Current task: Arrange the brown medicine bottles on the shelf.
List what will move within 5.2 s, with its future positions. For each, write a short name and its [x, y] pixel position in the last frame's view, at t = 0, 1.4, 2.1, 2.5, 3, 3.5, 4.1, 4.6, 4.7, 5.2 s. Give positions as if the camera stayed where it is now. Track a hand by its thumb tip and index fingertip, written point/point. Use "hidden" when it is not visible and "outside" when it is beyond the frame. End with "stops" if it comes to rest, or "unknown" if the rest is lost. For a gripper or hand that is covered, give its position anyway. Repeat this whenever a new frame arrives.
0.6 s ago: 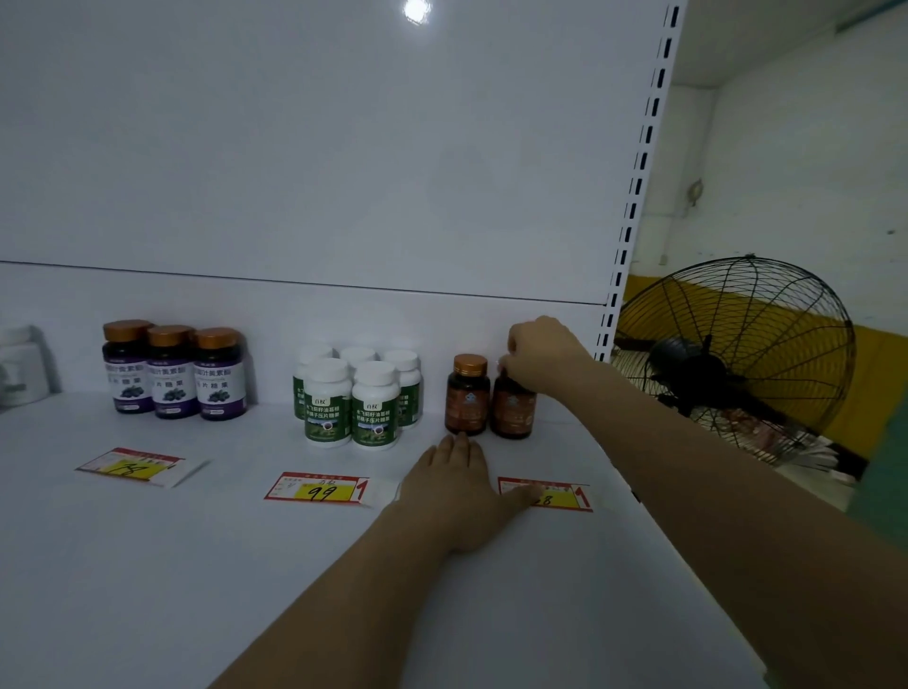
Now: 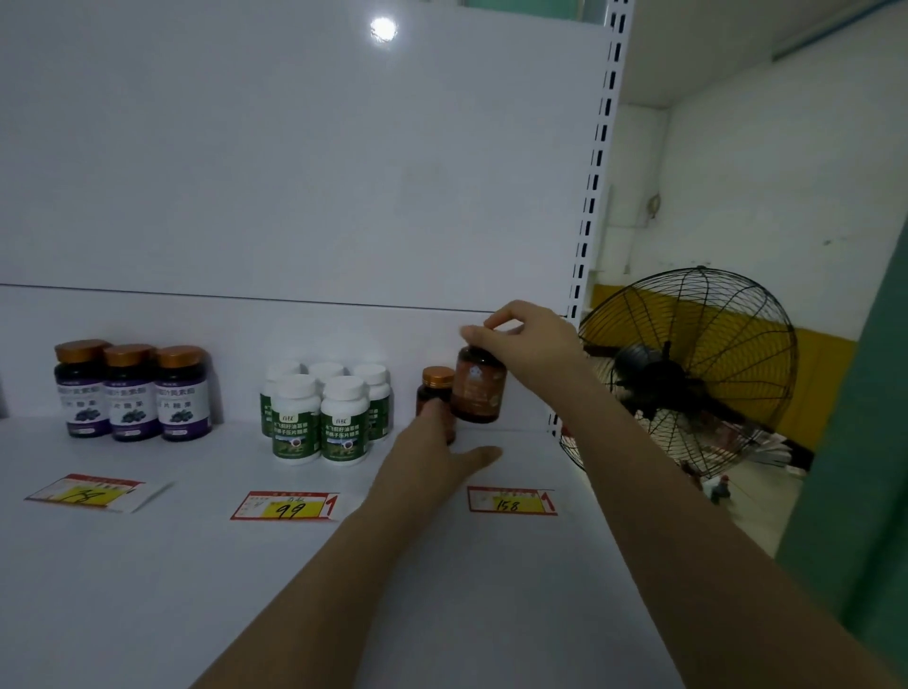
brown medicine bottle with orange cap: [480, 379] [470, 402] [473, 393] [480, 393] [474, 386] [474, 390] [468, 394] [437, 352] [444, 353] [465, 348]
left hand: [502, 445]/[468, 408] [501, 457]/[468, 408] [498, 449]/[467, 408] [493, 446]/[469, 410] [500, 443]/[474, 401] [505, 450]/[485, 410] [491, 451]/[480, 412] [433, 363]/[435, 309] [435, 367]/[440, 305] [465, 336]/[475, 354]
right hand: [467, 322]/[486, 327] [479, 351]/[475, 347] [484, 350]/[479, 336] [481, 351]/[471, 341] [490, 349]/[473, 340] [498, 356]/[473, 348] [485, 357]/[465, 351] [427, 386]/[439, 324] [437, 386]/[452, 326] [461, 277]/[452, 310]

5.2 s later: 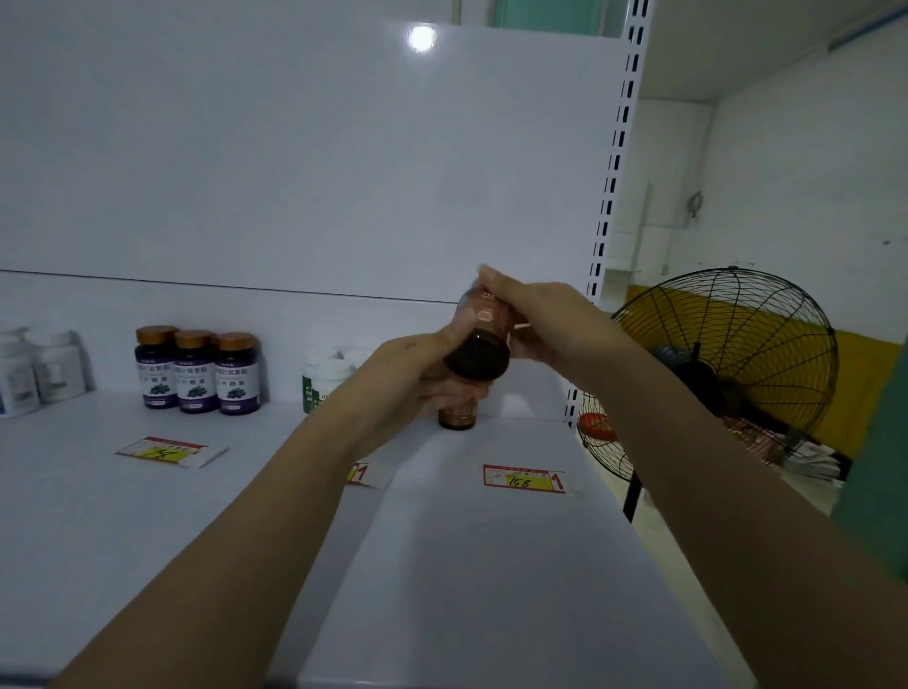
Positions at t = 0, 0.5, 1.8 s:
brown medicine bottle with orange cap: [480, 335] [492, 378] [494, 397]
left hand: [477, 323]/[488, 341] [495, 348]/[505, 398] [490, 467]/[452, 430]
right hand: [477, 273]/[471, 303] [487, 316]/[477, 346] [496, 384]/[496, 356]

